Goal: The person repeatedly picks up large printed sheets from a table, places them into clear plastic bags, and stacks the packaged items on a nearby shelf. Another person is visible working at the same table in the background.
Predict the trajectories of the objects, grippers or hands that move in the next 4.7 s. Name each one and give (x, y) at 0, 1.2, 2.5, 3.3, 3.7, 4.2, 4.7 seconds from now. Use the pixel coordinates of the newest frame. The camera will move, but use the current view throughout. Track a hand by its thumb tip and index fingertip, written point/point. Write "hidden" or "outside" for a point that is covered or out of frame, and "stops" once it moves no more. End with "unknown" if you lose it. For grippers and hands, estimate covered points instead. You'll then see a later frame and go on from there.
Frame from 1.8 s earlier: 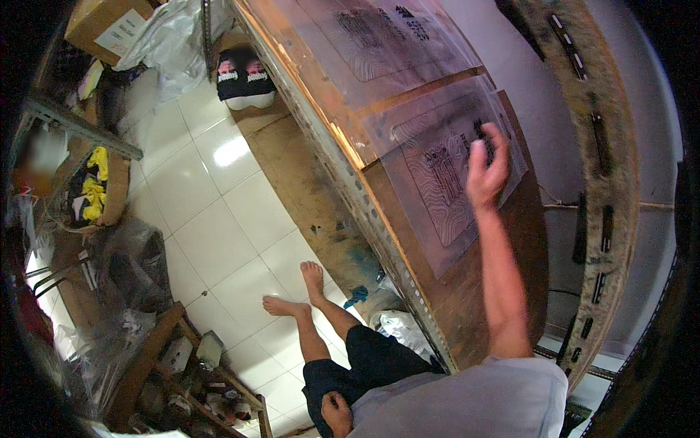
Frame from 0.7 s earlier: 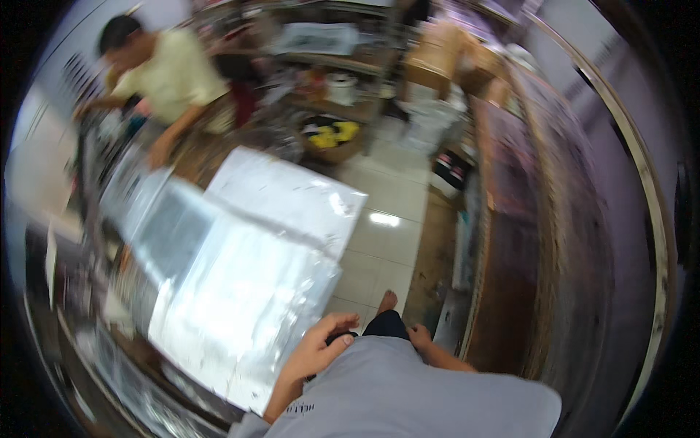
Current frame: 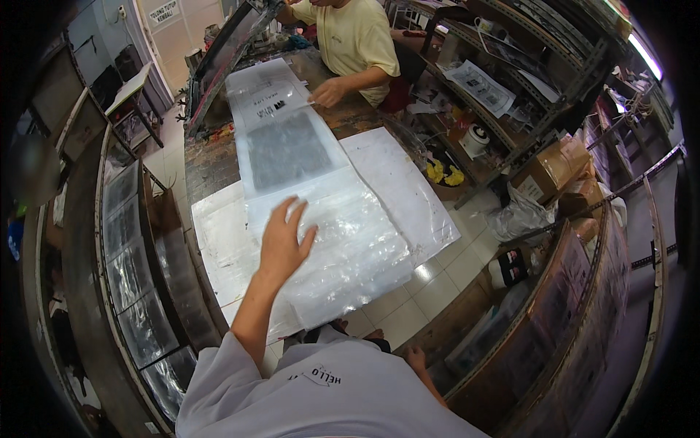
clear printed plastic bag: (266, 96) (384, 274) (475, 408) (472, 418) (481, 406) stops
left hand: (311, 228)/(303, 203) (408, 374)/(422, 366) (319, 376)/(317, 373) (321, 378)/(318, 376) (321, 379)/(318, 376) (305, 379)/(303, 376) (310, 386)/(320, 383)
right hand: (407, 347)/(407, 350) (435, 337)/(436, 333) outside outside (508, 431)/(515, 435) (398, 367)/(402, 362) (340, 372)/(343, 372)

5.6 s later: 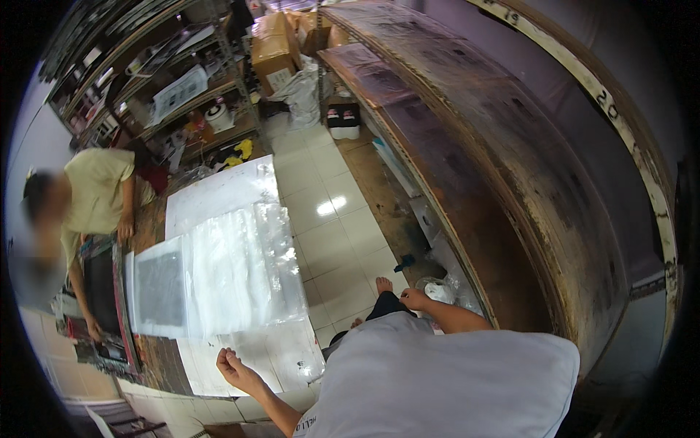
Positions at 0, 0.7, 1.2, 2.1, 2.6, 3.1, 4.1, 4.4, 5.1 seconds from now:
clear printed plastic bag: hidden hidden (105, 311) (166, 286) (225, 277) (280, 295) (490, 244) (494, 237) (507, 236)
left hand: (228, 355)/(225, 350) (251, 359)/(243, 358) (255, 356)/(248, 355) (204, 327)/(187, 317) (258, 308)/(253, 317) (374, 318)/(365, 321) (386, 369)/(384, 373) (389, 372)/(387, 376) (394, 369)/(392, 373)
right hand: (399, 301)/(402, 298) (396, 297)/(399, 293) (398, 296)/(398, 294) (408, 293)/(410, 289) (358, 281)/(351, 285) (351, 281)/(352, 276) (538, 239)/(539, 236) (549, 223)/(550, 220) (558, 213)/(557, 210)

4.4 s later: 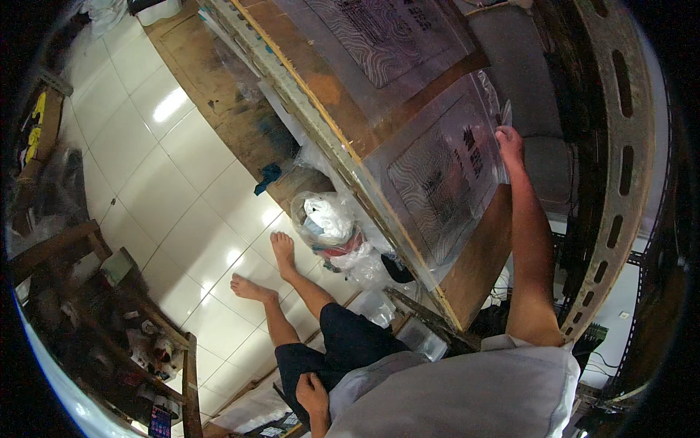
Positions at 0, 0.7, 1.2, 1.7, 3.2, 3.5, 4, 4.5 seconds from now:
clear printed plastic bag: (443, 175) (455, 164) (451, 154) (454, 173) stops
clear printed plastic bag: hidden hidden hidden hidden hidden hidden outside (227, 403)
left hand: (313, 376)/(313, 378) (318, 372)/(317, 375) (326, 369)/(324, 369) (321, 370)/(317, 368) unknown
right hand: (498, 133)/(498, 128) (504, 117)/(503, 111) (497, 110)/(497, 106) (511, 112)/(522, 108) (289, 430)/(277, 419) outside/(266, 430) outside (409, 433)/(399, 421)

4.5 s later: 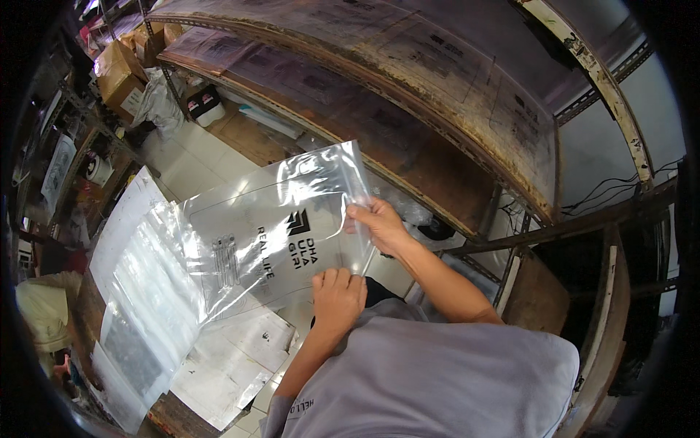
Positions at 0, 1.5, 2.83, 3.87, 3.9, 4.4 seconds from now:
clear printed plastic bag: (273, 241) (452, 169) (491, 212) stops
left hand: (363, 284)/(357, 286) (361, 311)/(358, 313) (362, 310)/(358, 312) (309, 309)/(300, 302) (292, 319)/(281, 312) (205, 320)/(185, 312)
right hand: (352, 208)/(347, 204) (492, 137)/(496, 134) (487, 119)/(494, 108) (364, 265)/(361, 261) (360, 264)/(357, 260) (329, 307)/(325, 298)

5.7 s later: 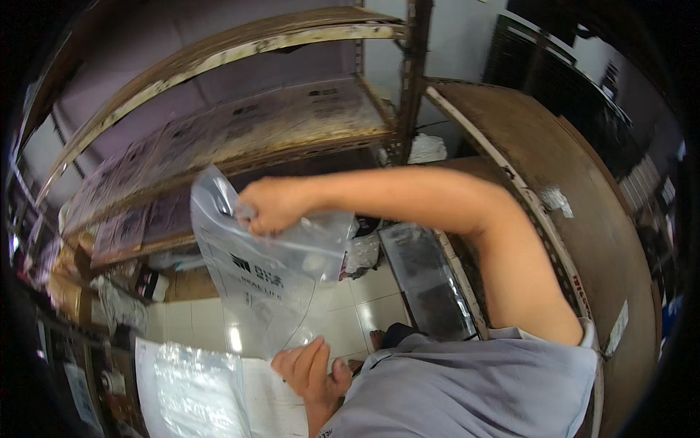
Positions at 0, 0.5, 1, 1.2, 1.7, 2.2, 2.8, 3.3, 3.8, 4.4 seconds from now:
clear printed plastic bag: (268, 274) (488, 104) (516, 138) (514, 131) (511, 128) (519, 123) stops
left hand: (341, 357)/(326, 346) (332, 307)/(332, 307) (353, 348)/(353, 352) (348, 356)/(348, 359) (347, 336)/(347, 338) (346, 349)/(343, 352) (361, 334)/(360, 334) (322, 431)/(311, 428) (242, 436)/(223, 436) outside/(325, 437)
right hand: (259, 231)/(256, 228) (554, 65)/(554, 64) (565, 125)/(564, 125) (564, 121)/(563, 123) (562, 124)/(562, 123) (563, 113)/(563, 109) (531, 71)/(528, 63) (333, 433)/outside outside (279, 435)/(275, 400)

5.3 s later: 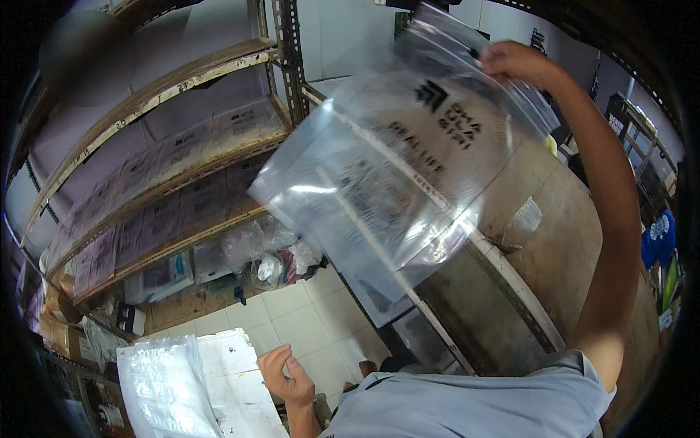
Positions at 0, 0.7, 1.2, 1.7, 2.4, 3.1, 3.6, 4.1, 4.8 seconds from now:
clear printed plastic bag: (399, 159) (466, 161) (454, 155) (454, 154) (460, 148) stops
left hand: (294, 356)/(291, 351) (330, 395)/(329, 398) (338, 378)/(337, 380) (334, 388)/(332, 393) (339, 384)/(338, 387) (334, 387)/(333, 384) outside stops
right hand: (487, 72)/(484, 70) (515, 124)/(521, 127) (512, 125)/(511, 126) (510, 126)/(509, 126) (517, 110)/(516, 100) (530, 204)/(531, 198) (519, 202)/(520, 193) (510, 221)/(508, 214) (518, 204)/(516, 198)

